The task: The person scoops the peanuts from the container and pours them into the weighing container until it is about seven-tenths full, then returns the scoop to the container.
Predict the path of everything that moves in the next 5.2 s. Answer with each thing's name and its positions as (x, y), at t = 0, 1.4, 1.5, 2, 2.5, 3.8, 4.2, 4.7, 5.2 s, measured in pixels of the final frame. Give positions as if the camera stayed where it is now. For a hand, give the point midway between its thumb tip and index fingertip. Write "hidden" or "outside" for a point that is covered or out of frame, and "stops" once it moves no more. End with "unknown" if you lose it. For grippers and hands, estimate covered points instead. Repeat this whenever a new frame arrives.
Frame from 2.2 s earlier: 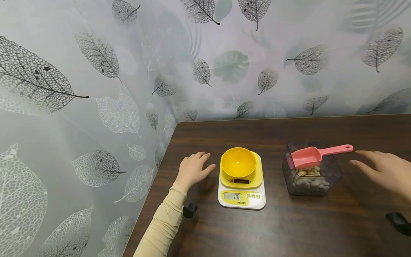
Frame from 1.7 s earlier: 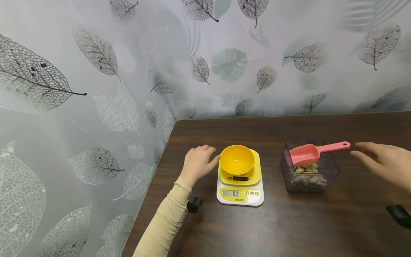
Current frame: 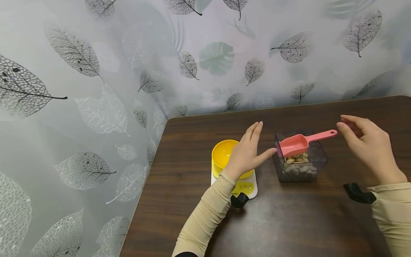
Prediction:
pink plastic scoop: (302, 143) (302, 142) (305, 138) (315, 135) (306, 143) (305, 148) stops
left hand: (270, 136) (289, 147) (289, 147) unknown
right hand: (343, 121) (329, 131) (331, 129) (335, 121) (320, 134) (323, 146) (323, 149) (324, 146) (327, 147)

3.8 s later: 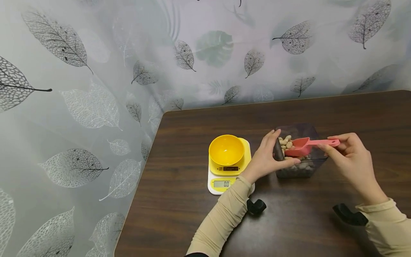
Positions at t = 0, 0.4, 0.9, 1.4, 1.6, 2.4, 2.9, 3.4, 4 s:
right hand: (325, 143) (325, 146) (326, 143) (329, 144) (328, 145) (326, 138) (325, 138) (325, 130) (323, 129)

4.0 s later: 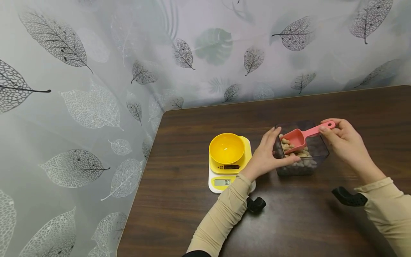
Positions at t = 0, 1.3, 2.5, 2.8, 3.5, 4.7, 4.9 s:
pink plastic scoop: (302, 136) (304, 141) (312, 139) (313, 140) (317, 140) (288, 121) (274, 122)
scoopful of peanuts: hidden (290, 146) (292, 140) (293, 140) (296, 139) (268, 123) (256, 124)
right hand: (324, 126) (324, 132) (342, 136) (343, 136) (346, 138) (317, 115) (303, 116)

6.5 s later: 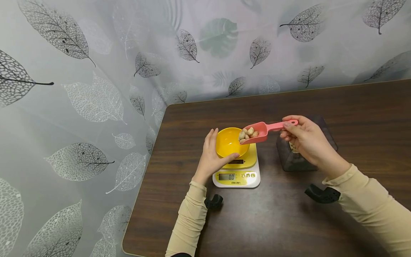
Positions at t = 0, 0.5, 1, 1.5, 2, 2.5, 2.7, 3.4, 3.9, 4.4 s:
pink plastic scoop: (262, 131) (262, 131) (261, 133) (261, 135) (261, 135) (269, 125) (280, 119) (329, 118) (325, 126) (321, 131)
scoopful of peanuts: (248, 134) (248, 136) (248, 138) (232, 148) stops
right hand: (285, 121) (283, 121) (280, 123) (276, 125) (276, 125) (290, 113) (308, 106) (354, 102) (334, 117) (327, 120)

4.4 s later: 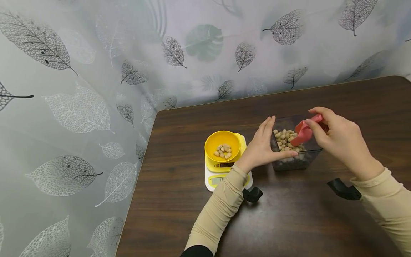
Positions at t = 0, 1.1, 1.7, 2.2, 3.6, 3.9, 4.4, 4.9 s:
pink plastic scoop: (306, 129) (303, 132) (300, 132) stops
right hand: (311, 118) (310, 121) (313, 123) (315, 122) (317, 129) (317, 127) (317, 123) (317, 126)

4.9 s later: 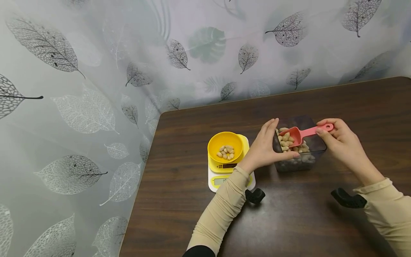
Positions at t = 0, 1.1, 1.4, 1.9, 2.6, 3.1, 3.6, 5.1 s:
pink plastic scoop: (301, 134) (305, 135) (309, 134) (313, 134) (314, 135) (315, 134) (314, 131) (261, 121)
scoopful of peanuts: (286, 139) (289, 140) (291, 137) (296, 135) (297, 136) (298, 135) (296, 132) (246, 125)
right hand: (320, 127) (328, 126) (334, 128) (341, 130) (342, 130) (344, 129) (342, 125) (286, 112)

